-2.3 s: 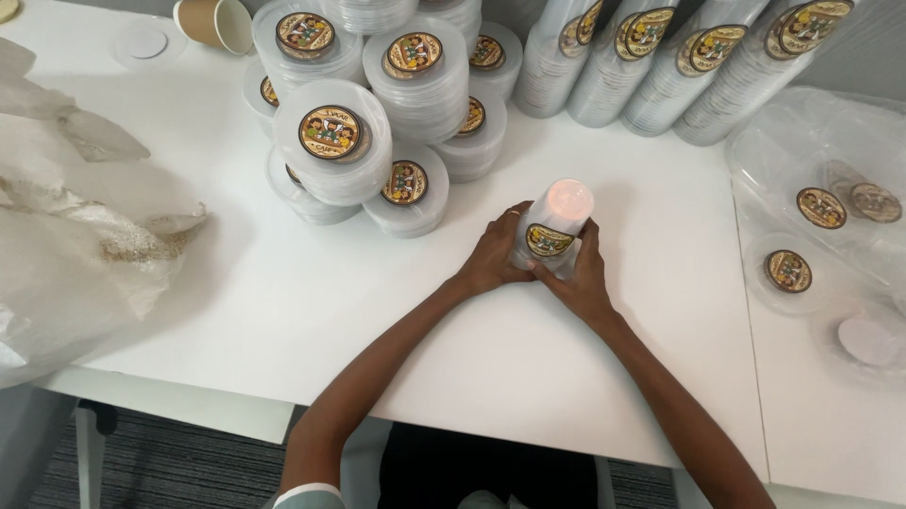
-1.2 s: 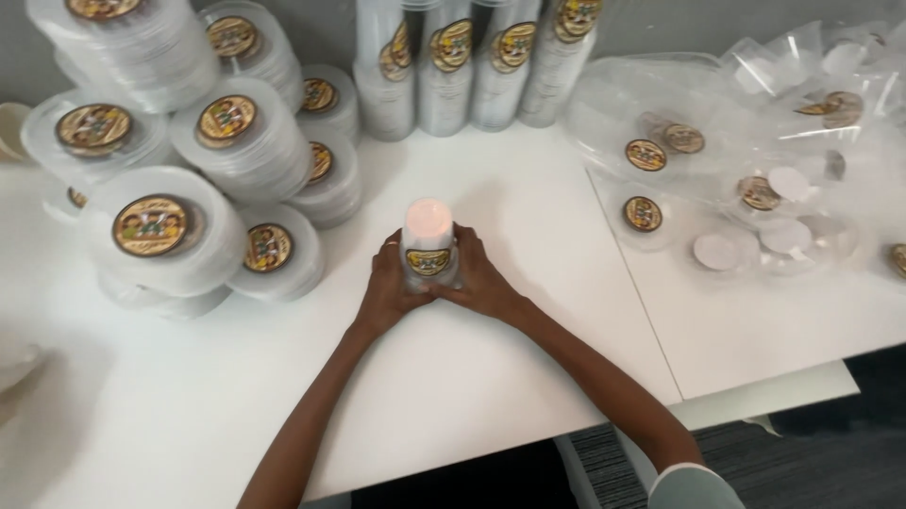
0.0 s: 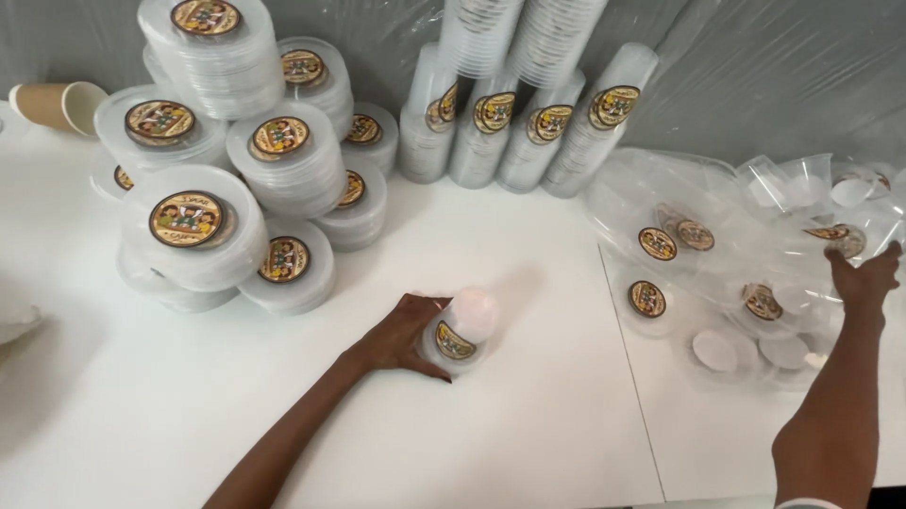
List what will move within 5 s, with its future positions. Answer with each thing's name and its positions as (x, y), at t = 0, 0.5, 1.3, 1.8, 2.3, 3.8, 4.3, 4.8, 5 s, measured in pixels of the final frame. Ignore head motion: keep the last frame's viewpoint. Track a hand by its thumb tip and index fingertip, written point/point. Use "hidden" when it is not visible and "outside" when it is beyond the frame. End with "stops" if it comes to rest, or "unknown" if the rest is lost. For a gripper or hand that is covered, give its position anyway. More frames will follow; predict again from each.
stack of clear cups with stickers: (460, 332) (468, 335) (475, 371) (475, 371) (475, 371) (480, 366) (474, 366) stops
clear plastic cup with sticker: (847, 238) (754, 242) (542, 251) (458, 274) (470, 251) (489, 356) (481, 356) stops
left hand: (447, 383)/(457, 303) (458, 385)/(467, 305) (442, 314)/(449, 287) (435, 298)/(428, 261) (443, 302)/(446, 270) (467, 396)/(485, 324) (467, 402)/(481, 320) (467, 415)/(475, 324) (469, 417)/(476, 331)

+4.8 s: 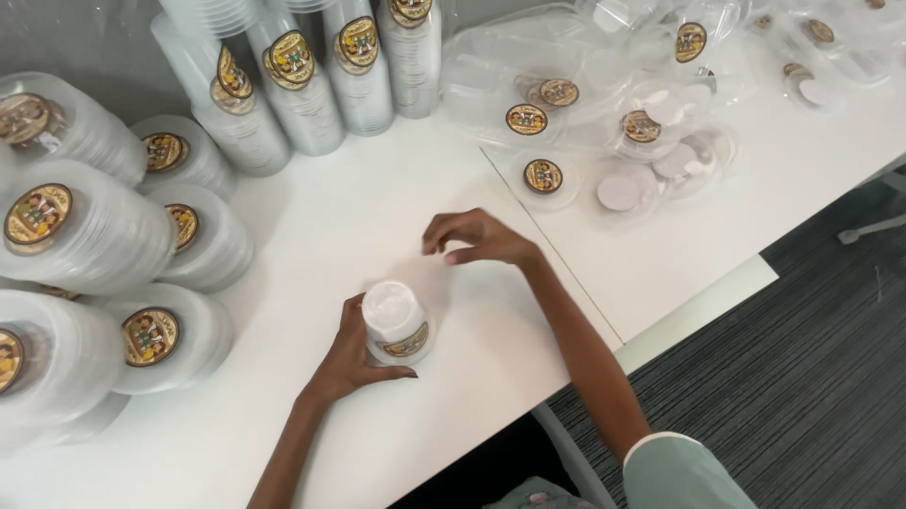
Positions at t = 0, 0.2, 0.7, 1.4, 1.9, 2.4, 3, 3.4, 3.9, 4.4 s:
stack of clear cups with stickers: (399, 331) (406, 329) (423, 334) (427, 333) (429, 330) (425, 326) (433, 325) (420, 325) (428, 326) (427, 329)
clear plastic cup with sticker: (396, 321) (403, 321) (423, 326) (425, 324) (429, 321) (425, 318) (432, 317) hidden hidden hidden
clear plastic cup with sticker: (697, 35) (697, 35) (697, 35) (696, 41) (746, 78) (545, 174) (437, 251) (412, 319) (409, 331) (409, 338)
left hand: (415, 378)/(384, 291) (419, 378)/(390, 297) (434, 379)/(408, 301) (434, 379)/(408, 296) (437, 376)/(406, 296) (432, 375)/(407, 296) (428, 379)/(408, 291) (428, 376)/(399, 285) (429, 376)/(408, 291) (428, 377)/(407, 295)
right hand: (451, 270)/(434, 256) (564, 222)/(557, 210) (728, 110)/(729, 96) (766, 57)/(761, 46) (776, 110)/(797, 90) (575, 217)/(577, 172) (486, 266)/(468, 245) (462, 266)/(441, 258) (460, 292)/(450, 277) (437, 355)/(450, 296)

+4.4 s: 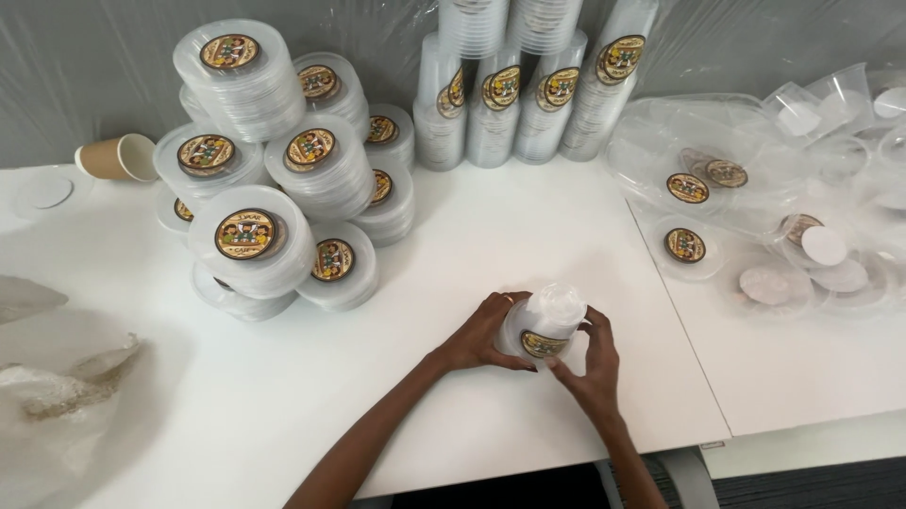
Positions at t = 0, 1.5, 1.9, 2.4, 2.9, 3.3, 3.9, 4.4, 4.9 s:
clear plastic cup with sticker: (546, 324) (542, 328) (540, 328) (536, 331) (525, 336) (521, 336) (543, 331) (547, 327) hidden
clear plastic cup with sticker: hidden hidden hidden hidden hidden hidden (901, 187) (707, 246) (589, 306)
right hand: (547, 355)/(574, 309) (520, 360)/(560, 314) (517, 360)/(559, 313) (521, 363)/(562, 316) (732, 308)/(737, 294) (877, 214)/(883, 204) outside (765, 283)/(776, 275) (609, 341)/(605, 316)

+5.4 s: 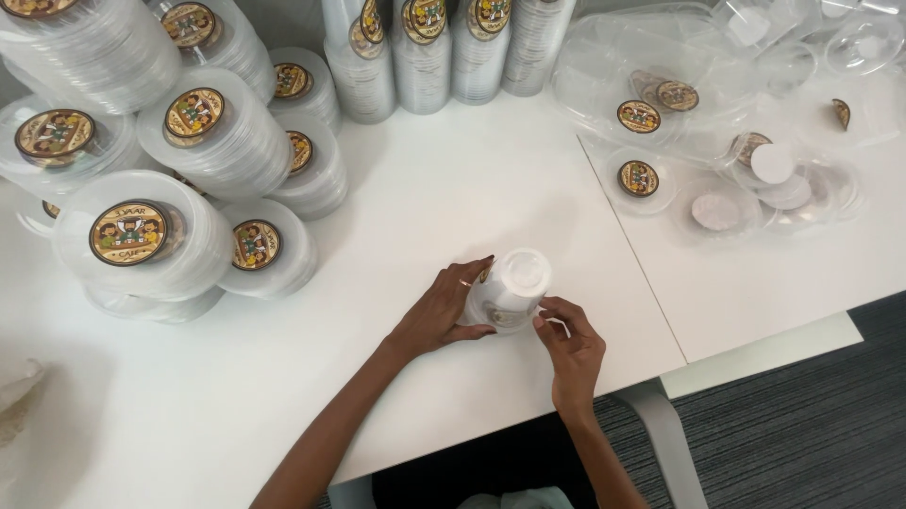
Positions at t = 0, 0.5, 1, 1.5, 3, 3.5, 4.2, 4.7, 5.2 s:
stack of clear cups with stickers: (505, 300) (505, 297) (496, 283) (505, 291) (495, 287) (502, 295) stops
clear plastic cup with sticker: (512, 290) (512, 286) (501, 273) (515, 283) hidden hidden hidden hidden hidden
short stack of clear cups with stickers: outside outside outside outside (534, 255) (518, 284) stops
left hand: (497, 336)/(489, 258) (492, 333)/(487, 257) (487, 316)/(479, 245) (499, 328)/(490, 255) (495, 321)/(481, 258) (493, 336)/(480, 247) (494, 344)/(488, 263) stops
right hand: (537, 321)/(541, 303) (543, 328)/(539, 305) (574, 223)/(561, 215) (518, 19)/outside (494, 308)/(536, 244) (481, 329)/(526, 266) outside outside outside

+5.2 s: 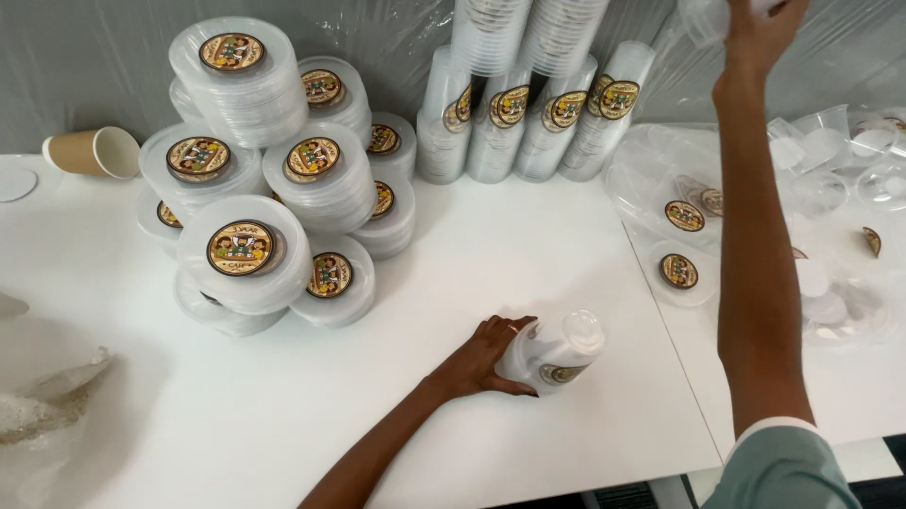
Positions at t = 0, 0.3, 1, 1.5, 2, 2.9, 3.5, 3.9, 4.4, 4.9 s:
short stack of clear cups with stickers: (722, 14) (773, 99) (625, 311) (605, 324) (589, 335) (568, 344) (565, 340) stops
short stack of clear cups with stickers: (621, 85) (621, 85) (621, 85) (621, 85) (621, 85) (621, 85) (621, 85) (629, 77) (701, 15) (670, 243)
right hand: outside (750, 110)/(749, 81) (591, 351)/(605, 295) (574, 364)/(585, 312) (561, 379)/(574, 314) (535, 377)/(571, 326) (621, 183)/(625, 174) (601, 85)/(641, 73) outside (649, 247)/(759, 173)

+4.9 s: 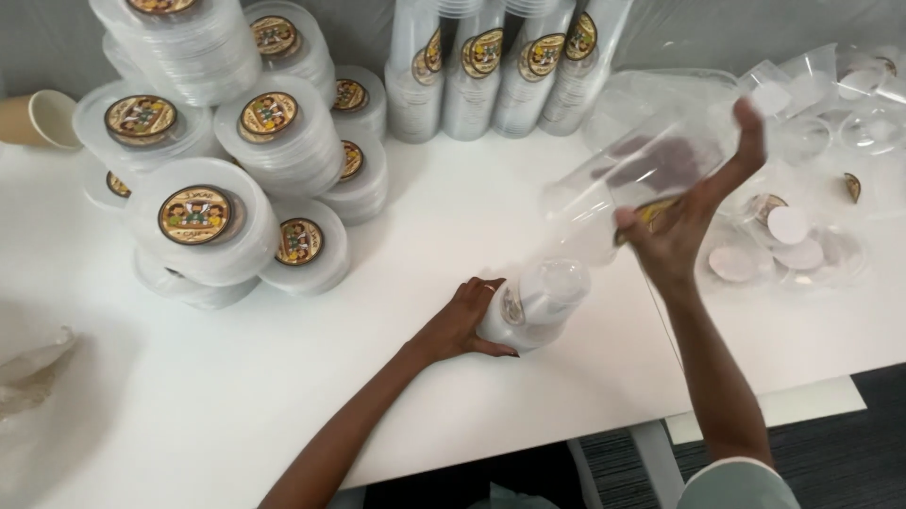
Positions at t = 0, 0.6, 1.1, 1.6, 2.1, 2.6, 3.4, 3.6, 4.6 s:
stack of clear cups with stickers: (525, 314) (527, 317) (511, 283) (432, 147) (426, 140) (420, 135) stops
short stack of clear cups with stickers: (637, 191) (561, 302) (528, 262) (435, 118) (428, 109) (420, 106) stops
clear round lid with sticker: (662, 227) (662, 227) (662, 227) (662, 227) (662, 227) (662, 227) (655, 228) (623, 244) (499, 237)
left hand: (511, 361)/(504, 284) (510, 363)/(503, 287) (500, 323)/(470, 260) (423, 200)/(406, 178) (431, 205)/(399, 173) (461, 270)/(463, 248) (501, 314)/(508, 295) (504, 309)/(505, 297) (470, 257)/(472, 258)
right hand: (620, 198)/(733, 111) (520, 322)/(593, 278) (517, 302)/(541, 253) (440, 199)/(465, 155) (438, 200)/(461, 150) (463, 268)/(462, 240) (617, 239)/(674, 221) (583, 266)/(644, 234) (485, 274)/(513, 217)

